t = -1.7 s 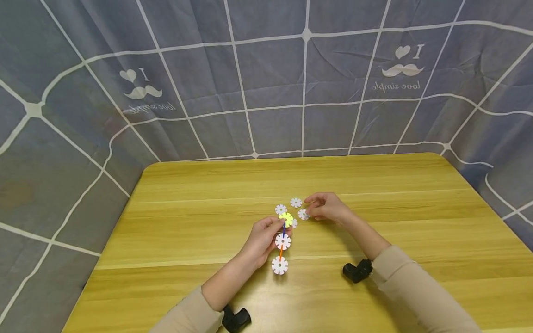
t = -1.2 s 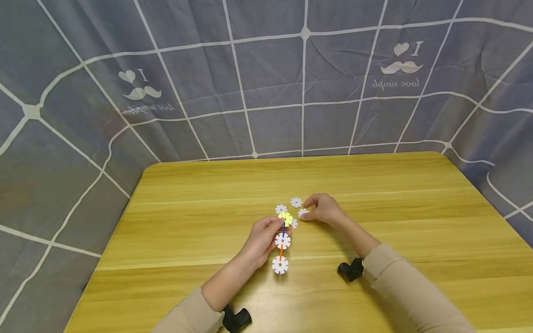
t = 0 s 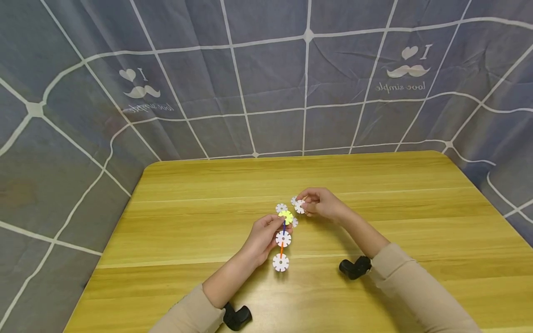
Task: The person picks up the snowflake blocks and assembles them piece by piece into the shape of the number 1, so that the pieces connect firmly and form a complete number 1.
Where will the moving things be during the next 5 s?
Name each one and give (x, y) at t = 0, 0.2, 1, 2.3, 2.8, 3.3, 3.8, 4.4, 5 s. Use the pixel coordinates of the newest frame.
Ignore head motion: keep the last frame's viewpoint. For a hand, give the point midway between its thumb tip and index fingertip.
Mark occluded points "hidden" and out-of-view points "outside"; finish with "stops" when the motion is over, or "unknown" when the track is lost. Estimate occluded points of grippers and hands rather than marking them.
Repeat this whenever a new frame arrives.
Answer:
white snowflake block: (300, 206) (297, 204) (290, 209) (288, 205) (290, 202) (290, 207) (289, 209) (290, 211) (284, 210)
left hand: (284, 220) (285, 221) (288, 222) (286, 216) (290, 216) (289, 212) (289, 211) (288, 212) (284, 210)
right hand: (297, 204) (293, 202) (287, 204) (284, 199) (287, 201) (287, 204) (285, 206) (288, 205) (298, 198)

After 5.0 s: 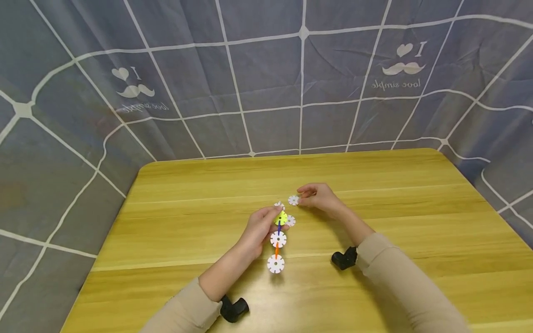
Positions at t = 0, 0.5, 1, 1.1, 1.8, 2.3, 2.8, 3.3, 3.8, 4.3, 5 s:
multicolored snowflake block chain: (278, 240) (277, 239) (276, 240) (275, 240) (273, 242) (273, 243) (273, 244) (270, 244) (269, 245) (269, 242) (270, 249)
white snowflake block: (294, 200) (293, 198) (297, 200) (296, 200) (287, 194) (281, 198) (279, 199) (279, 200) (279, 203) (279, 201) (274, 205)
right hand: (295, 198) (290, 200) (293, 199) (292, 199) (283, 191) (277, 194) (275, 196) (274, 198) (274, 199) (277, 198) (273, 203)

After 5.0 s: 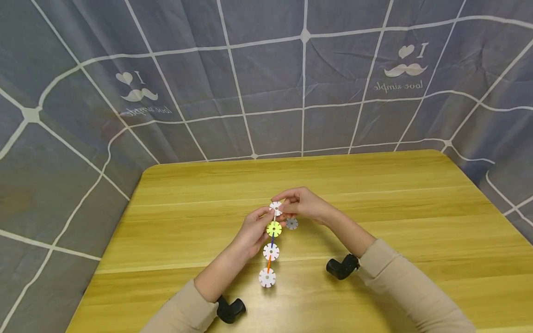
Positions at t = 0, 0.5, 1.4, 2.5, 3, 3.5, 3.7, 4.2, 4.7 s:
white snowflake block: (291, 224) (291, 224) (292, 222) (282, 198) (278, 198) (278, 199) stops
right hand: (274, 206) (279, 205) (288, 224) (279, 195) (275, 195) (274, 196) (272, 195) stops

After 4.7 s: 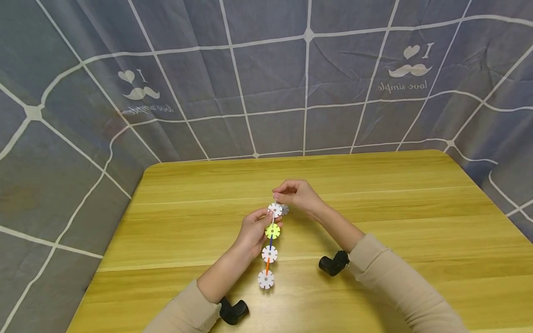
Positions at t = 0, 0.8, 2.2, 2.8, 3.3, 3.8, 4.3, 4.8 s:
right hand: (271, 196) (271, 199) (280, 201) (278, 210) (280, 210) (283, 206) (284, 204) (283, 199)

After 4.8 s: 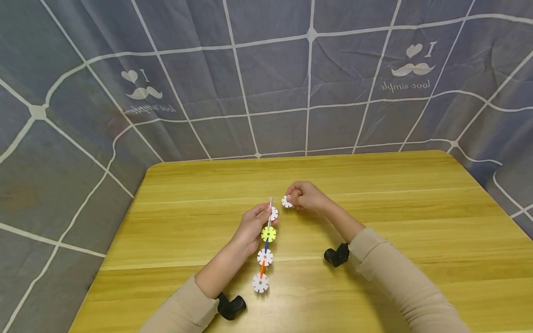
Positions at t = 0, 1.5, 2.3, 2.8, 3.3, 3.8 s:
multicolored snowflake block chain: (265, 257) (267, 260) (272, 251) (275, 243) (283, 236) (288, 229)
white snowflake block: (270, 224) (273, 226) (270, 217) (269, 212) (279, 206) (284, 203)
white snowflake block: (273, 214) (276, 215) (269, 207) (267, 202) (278, 197) (284, 195)
white snowflake block: (271, 203) (275, 206) (268, 198) (264, 193) (277, 187) (283, 187)
white snowflake block: (287, 201) (276, 196) (266, 189) (262, 185) (275, 179) (282, 179)
left hand: (269, 207) (273, 207) (264, 201) (260, 196) (273, 191) (279, 192)
right hand: (285, 199) (271, 192) (275, 200) (271, 220) (280, 215) (286, 211)

